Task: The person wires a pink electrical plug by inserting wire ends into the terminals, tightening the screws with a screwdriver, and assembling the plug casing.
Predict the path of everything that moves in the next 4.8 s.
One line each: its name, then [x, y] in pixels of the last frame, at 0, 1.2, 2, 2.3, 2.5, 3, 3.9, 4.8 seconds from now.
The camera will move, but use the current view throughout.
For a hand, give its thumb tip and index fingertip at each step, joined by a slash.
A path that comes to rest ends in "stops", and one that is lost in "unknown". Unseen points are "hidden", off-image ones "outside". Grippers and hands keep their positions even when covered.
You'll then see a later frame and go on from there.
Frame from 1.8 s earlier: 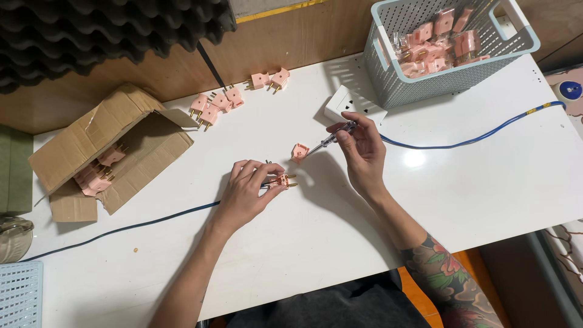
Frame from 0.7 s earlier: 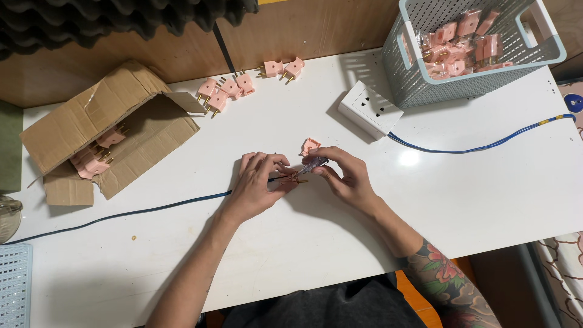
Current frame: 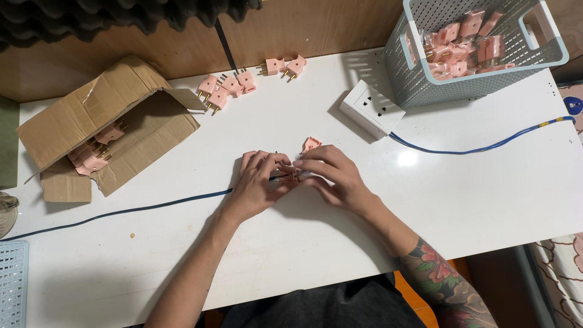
right hand: [302, 180]/[295, 164] [303, 176]/[298, 171] [311, 176]/[297, 164] [310, 177]/[294, 164] [303, 170]/[301, 152] [303, 172]/[291, 163] [305, 171]/[292, 157] [300, 173]/[296, 159]

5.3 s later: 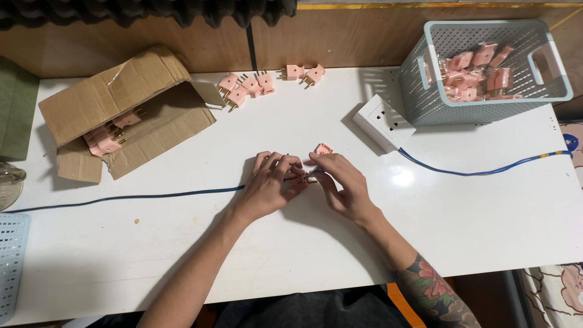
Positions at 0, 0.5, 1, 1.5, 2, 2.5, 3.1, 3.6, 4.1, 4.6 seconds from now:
clear-handled screwdriver: [313, 171] [316, 168] [317, 170] [367, 133] [339, 133] [327, 141] stops
pink plug cover: [322, 150] [322, 150] [322, 150] [322, 150] [324, 153] [310, 164] [300, 173] [293, 177] stops
left hand: [301, 188]/[301, 168] [302, 186]/[300, 169] [302, 186]/[299, 170] [308, 186]/[300, 167] [321, 161]/[320, 142] [306, 167]/[295, 141] [295, 185]/[291, 157] [290, 191]/[289, 165] [291, 183]/[289, 171] [292, 180]/[290, 175]
right hand: [315, 174]/[309, 156] [315, 171]/[315, 155] [313, 176]/[315, 159] [373, 134]/[383, 129] [346, 144]/[351, 134] [319, 168]/[315, 152] [307, 185]/[305, 165] [299, 188]/[297, 173] stops

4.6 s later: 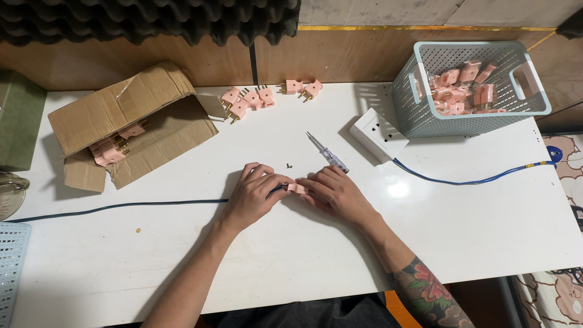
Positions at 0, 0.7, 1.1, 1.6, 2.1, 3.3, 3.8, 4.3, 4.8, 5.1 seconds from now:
pink two-pin plug with dark cord: [297, 189] [283, 177] [268, 159] [270, 159] [273, 163] [277, 161] [268, 156] [276, 164] [281, 166] [283, 167]
pink plug cover: [297, 188] [282, 176] [267, 160] [270, 159] [273, 163] [277, 161] [268, 156] [276, 164] [281, 166] [283, 168]
left hand: [292, 190]/[290, 185] [285, 185]/[279, 167] [268, 167]/[265, 151] [267, 166]/[268, 151] [269, 169]/[271, 155] [272, 169]/[270, 158] [263, 159]/[265, 157] [272, 163]/[276, 165] [280, 167]/[283, 167] [277, 169]/[281, 170]
right hand: [301, 195]/[298, 183] [302, 186]/[298, 165] [297, 167]/[294, 163] [292, 169]/[292, 166] [291, 171]/[294, 168] [297, 162]/[292, 153] [291, 170]/[290, 167] [284, 172]/[284, 169] [285, 174]/[286, 170] [302, 164]/[310, 151]

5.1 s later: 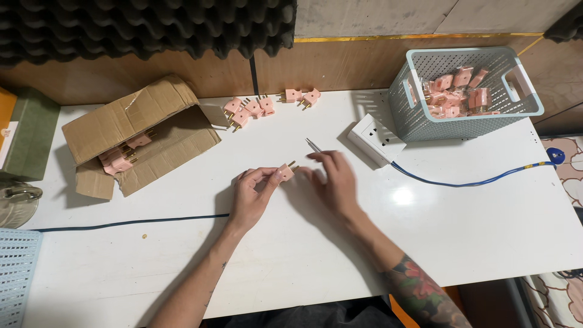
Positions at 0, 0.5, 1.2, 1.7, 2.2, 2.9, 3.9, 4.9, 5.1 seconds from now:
clear-handled screwdriver: [318, 151] [319, 177] [307, 188] [308, 191] [309, 188] [310, 186] [310, 186] [305, 190] [308, 191]
pink two-pin plug with dark cord: [284, 172] [270, 163] [278, 166] [277, 167] [278, 167] [276, 166] [289, 186] [292, 193] [290, 192]
pink plug cover: [284, 172] [270, 163] [278, 166] [277, 167] [278, 167] [276, 166] [289, 186] [292, 193] [290, 192]
left hand: [279, 174]/[283, 175] [264, 164]/[270, 166] [272, 169]/[275, 170] [275, 168]/[276, 171] [274, 169]/[277, 172] [275, 170]/[272, 176] [286, 195]/[283, 192] [289, 200]/[287, 199] [287, 200]/[286, 198]
right hand: [303, 168]/[311, 156] [321, 183]/[324, 174] [308, 195]/[306, 188] [305, 198]/[305, 191] [305, 194]/[306, 188] [307, 196]/[310, 188] [311, 193]/[313, 186] [317, 188]/[307, 194] [309, 198]/[314, 190]

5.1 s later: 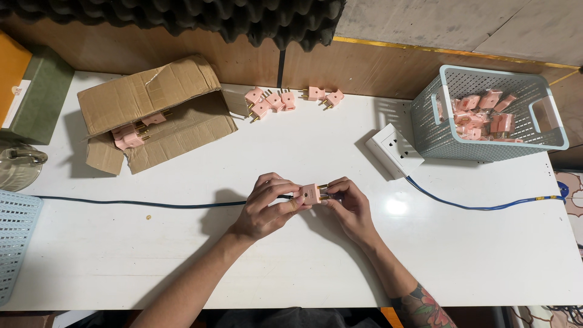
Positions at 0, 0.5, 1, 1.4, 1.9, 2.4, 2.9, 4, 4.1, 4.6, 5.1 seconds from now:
clear-handled screwdriver: [328, 196] [327, 198] [324, 198] [318, 204] [319, 199] [337, 193] [345, 192] [369, 192] [366, 192] [377, 189] [389, 190]
pink two-pin plug with dark cord: [310, 194] [311, 195] [309, 190] [304, 188] [302, 182] [297, 163] [298, 166] [300, 169] [299, 170] [297, 166] [295, 164]
pink plug cover: [310, 194] [311, 195] [309, 190] [304, 188] [302, 182] [297, 163] [298, 166] [300, 169] [299, 170] [297, 166] [295, 164]
left hand: [305, 202]/[305, 200] [307, 201]/[306, 200] [305, 198]/[305, 195] [295, 188]/[296, 195] [292, 185]/[292, 182] [288, 167]/[295, 164] [292, 169]/[295, 165] [292, 172]/[296, 170] [293, 173]/[296, 167] [289, 171]/[293, 166] [286, 166]/[292, 161]
right hand: [322, 201]/[328, 194] [323, 199]/[321, 194] [329, 196]/[326, 193] [326, 201]/[317, 206] [323, 192]/[315, 204] [320, 195]/[322, 184] [320, 197]/[320, 187] [318, 200]/[319, 193] [316, 200]/[317, 195] [324, 191]/[313, 198] [324, 194]/[323, 188]

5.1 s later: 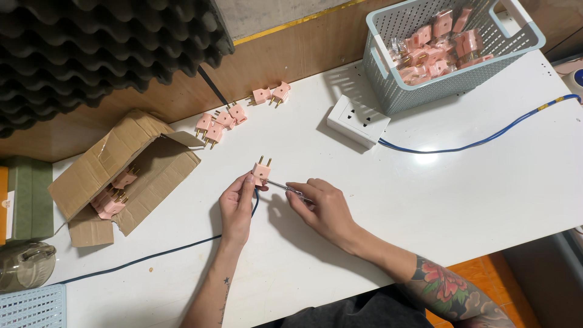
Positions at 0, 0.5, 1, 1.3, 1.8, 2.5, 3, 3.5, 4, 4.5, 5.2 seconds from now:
clear-handled screwdriver: [293, 191] [280, 192] [279, 189] [282, 187] [290, 186] [300, 168] [271, 184] stops
pink two-pin plug with dark cord: [261, 172] [262, 174] [262, 174] [263, 175] [266, 174] [260, 172] [259, 176] [238, 193] [251, 201] [271, 210] [271, 203]
pink plug cover: [261, 172] [262, 174] [262, 174] [263, 175] [266, 174] [260, 172] [259, 176] [238, 193] [251, 201] [271, 210] [271, 203]
white socket box with blue cord: [359, 121] [359, 121] [359, 121] [359, 121] [359, 121] [359, 121] [356, 119] [322, 167] [289, 206] [287, 207] [281, 212]
left hand: [250, 178]/[258, 170] [252, 179]/[261, 172] [254, 178]/[264, 176] [257, 180]/[265, 178] [262, 182]/[266, 178] [259, 181]/[252, 167] [256, 183]/[258, 168] [225, 198]/[235, 186] [247, 208]/[251, 197] [268, 208]/[269, 207] [274, 215]/[266, 197]
right hand: [290, 194]/[290, 187] [291, 196]/[284, 186] [287, 198]/[285, 189] [290, 197]/[286, 188] [295, 192]/[292, 190] [320, 161]/[317, 148] [352, 136]/[373, 102] [326, 190]/[325, 146] [294, 226]/[284, 188] [293, 226]/[283, 189] [289, 213]/[271, 205]

